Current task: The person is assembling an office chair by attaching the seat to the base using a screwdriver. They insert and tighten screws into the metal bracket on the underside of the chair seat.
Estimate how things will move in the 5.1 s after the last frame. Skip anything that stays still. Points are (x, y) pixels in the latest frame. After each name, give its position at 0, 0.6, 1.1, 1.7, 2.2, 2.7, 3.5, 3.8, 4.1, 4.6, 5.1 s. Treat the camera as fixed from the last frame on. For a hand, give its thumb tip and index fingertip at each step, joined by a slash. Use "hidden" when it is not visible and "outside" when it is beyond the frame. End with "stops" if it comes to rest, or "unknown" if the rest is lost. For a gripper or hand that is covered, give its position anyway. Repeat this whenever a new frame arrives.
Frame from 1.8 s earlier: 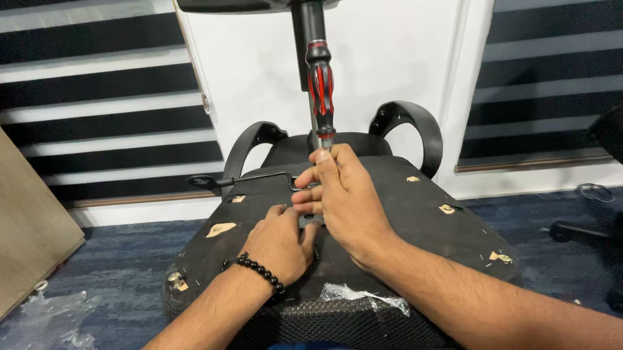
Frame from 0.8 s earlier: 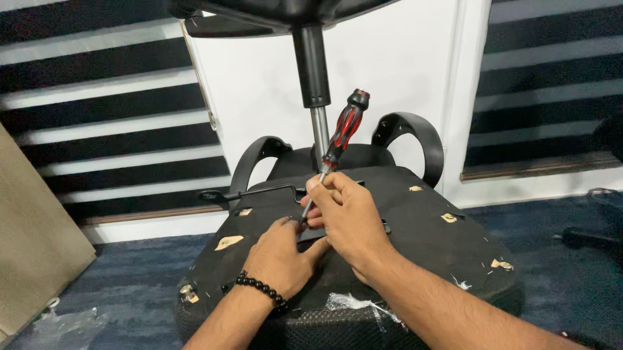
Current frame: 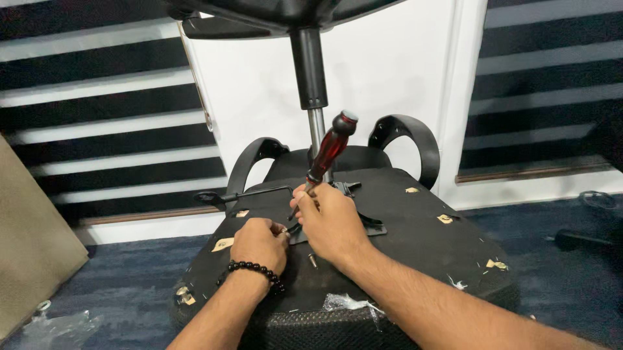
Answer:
red and black screwdriver: (323, 160) (305, 162) (304, 162) (295, 161) (285, 161) (275, 161) stops
left hand: (286, 234)/(280, 234) (288, 231)/(284, 232) (294, 230)/(282, 232) (286, 229)/(282, 229) (290, 228)/(281, 230) (286, 227)/(280, 229) (286, 221)/(282, 218) (286, 220)/(281, 220) (286, 220)/(280, 224) (287, 221)/(283, 223) (286, 221)/(284, 220)
right hand: (302, 194)/(297, 201) (289, 194)/(289, 201) (289, 196)/(291, 204) (286, 197)/(287, 199) (282, 200)/(286, 204) (280, 200)/(284, 204) (280, 203)/(276, 196) (279, 203)/(279, 201) (278, 203)/(281, 201) (280, 203)/(282, 210) (280, 208)/(276, 195)

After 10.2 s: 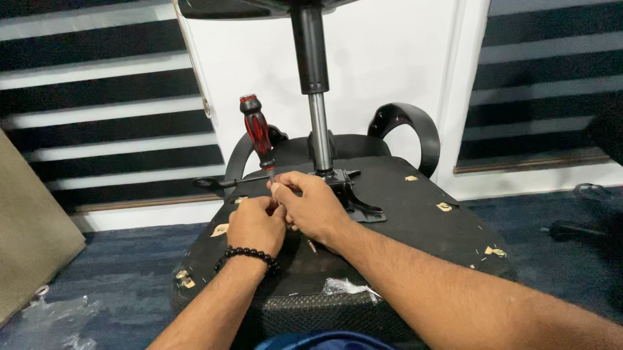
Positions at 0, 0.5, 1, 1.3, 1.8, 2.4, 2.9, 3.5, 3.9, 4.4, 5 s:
red and black screwdriver: (263, 149) (269, 149) (269, 150) (274, 148) (271, 150) (278, 149) (283, 150) (279, 152) (275, 151) (288, 150) (279, 152)
right hand: (275, 187)/(269, 189) (274, 191)/(277, 191) (277, 188)/(277, 193) (276, 188)/(273, 185) (275, 189)/(275, 184) (275, 190)/(277, 186) (279, 189)/(286, 190) (277, 189)/(281, 190) (275, 191)/(272, 184) (279, 189)/(280, 186) (277, 194)/(283, 191)

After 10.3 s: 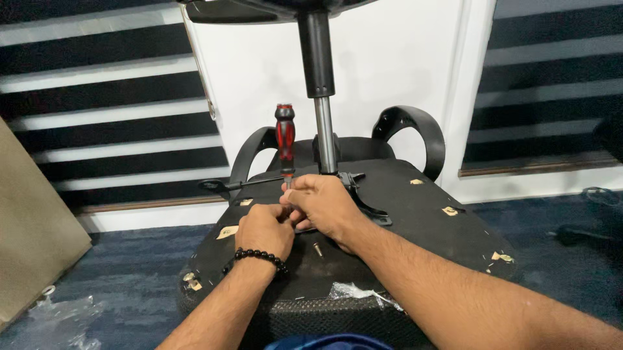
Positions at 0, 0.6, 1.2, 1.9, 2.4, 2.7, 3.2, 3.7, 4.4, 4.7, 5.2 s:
right hand: (287, 194)/(284, 193) (280, 197)/(281, 191) (286, 196)/(285, 194) (285, 197)/(287, 193) (282, 196)/(290, 197) (284, 196)/(281, 191) (287, 194)/(291, 195) (287, 196)/(282, 195) (284, 197)/(286, 196) (288, 178)/(285, 171) (280, 171)/(280, 174)

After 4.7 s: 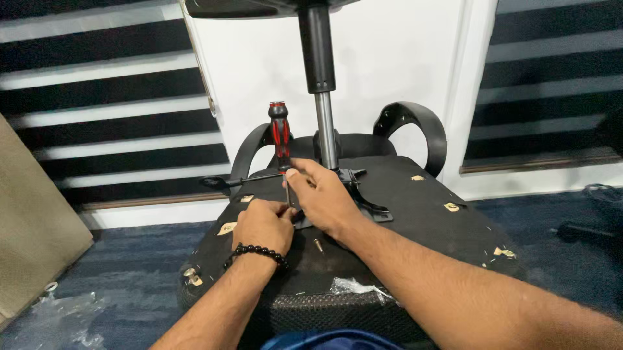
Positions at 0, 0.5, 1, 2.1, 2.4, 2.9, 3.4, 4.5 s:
right hand: (288, 174)/(285, 167) (280, 167)/(280, 171) (279, 168)/(291, 166) (277, 176)/(288, 168) (285, 165)/(279, 167) (278, 166)/(285, 166) (288, 162)/(281, 173) (277, 167)/(288, 167)

